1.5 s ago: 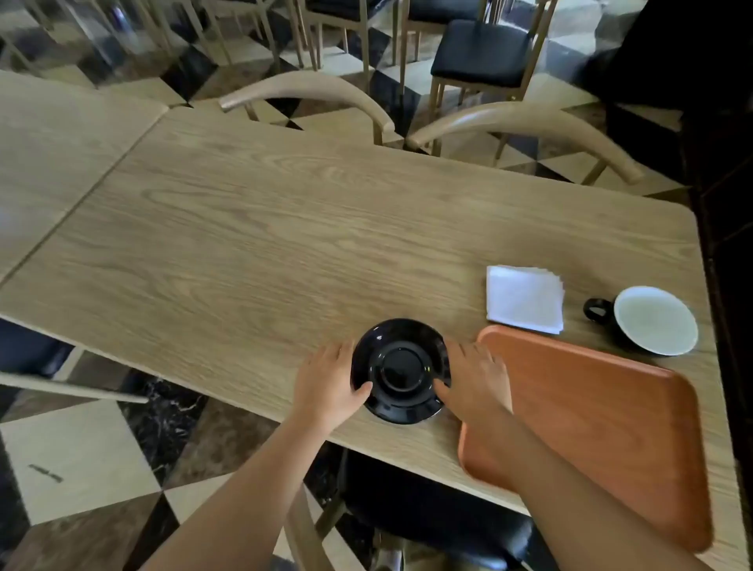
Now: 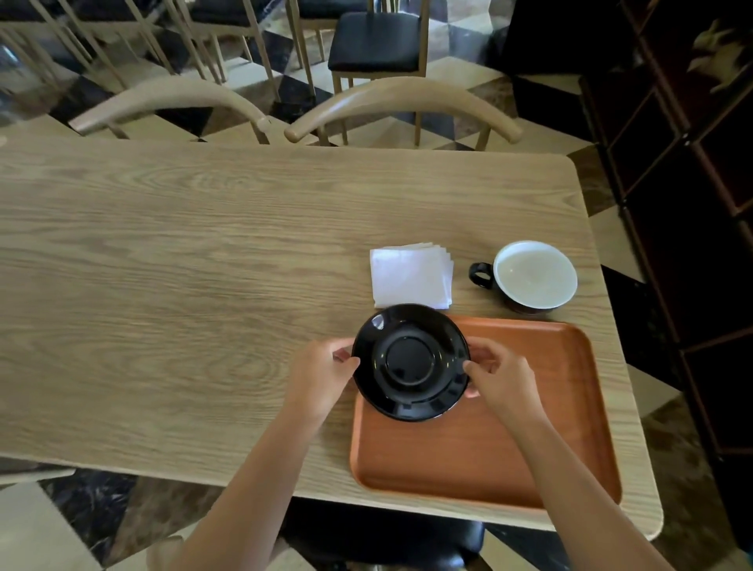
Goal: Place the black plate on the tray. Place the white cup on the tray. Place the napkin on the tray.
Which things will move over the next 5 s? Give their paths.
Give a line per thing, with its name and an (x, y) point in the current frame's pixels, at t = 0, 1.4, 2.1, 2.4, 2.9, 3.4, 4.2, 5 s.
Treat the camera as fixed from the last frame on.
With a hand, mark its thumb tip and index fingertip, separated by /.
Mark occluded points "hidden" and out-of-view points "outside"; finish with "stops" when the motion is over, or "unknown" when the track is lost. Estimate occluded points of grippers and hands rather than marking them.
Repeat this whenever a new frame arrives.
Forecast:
black cup with white interior: (533, 278) (533, 280) (562, 337) (567, 345) (575, 342) stops
folded white napkin: (411, 277) (411, 277) (411, 277) (411, 277) (411, 277) (411, 277) (411, 275) (514, 354)
left hand: (357, 356)/(362, 335) (501, 302)/(502, 281) (520, 369)/(520, 348) (530, 373)/(528, 353) (534, 383)/(535, 341) (402, 281)/(401, 240) (383, 272)/(386, 273) (455, 348)/(449, 328)
right hand: (470, 367)/(456, 344) (559, 326)/(566, 312) (591, 384)/(599, 365) (596, 389)/(602, 371) (603, 381)/(606, 359) (457, 280)/(460, 237) (449, 281)/(437, 257) (562, 365)/(567, 325)

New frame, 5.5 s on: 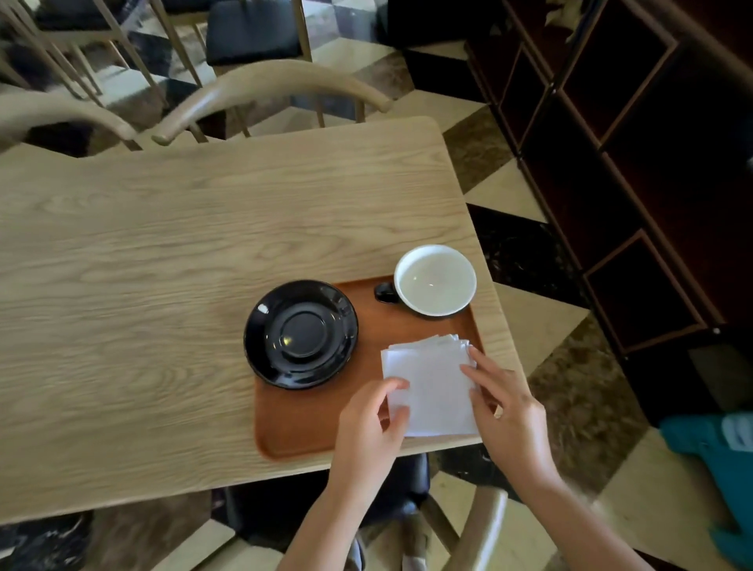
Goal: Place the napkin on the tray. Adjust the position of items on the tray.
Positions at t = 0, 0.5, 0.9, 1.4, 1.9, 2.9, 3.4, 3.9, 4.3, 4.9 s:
black saucer plate: (301, 333) (301, 333) (301, 333) (301, 333) (301, 333) (303, 365) stops
black cup with white interior: (434, 281) (434, 281) (434, 281) (434, 281) (434, 281) (434, 281) (434, 281) (413, 293) stops
left hand: (400, 405)/(409, 384) (418, 423)/(423, 389) (433, 450)/(434, 396) (417, 440)/(411, 385) (310, 418)/(299, 375) (319, 425)/(307, 374) (414, 291)/(391, 280) (378, 297)/(377, 282) (375, 302)/(371, 286) (445, 412)/(445, 368)
right hand: (474, 391)/(459, 366) (460, 402)/(457, 372) (460, 410)/(449, 371) (430, 395)/(425, 372) (358, 386)/(346, 362) (358, 397)/(350, 367) (470, 283)/(476, 248) (452, 295)/(440, 272) (447, 297)/(434, 276) (464, 400)/(458, 367)

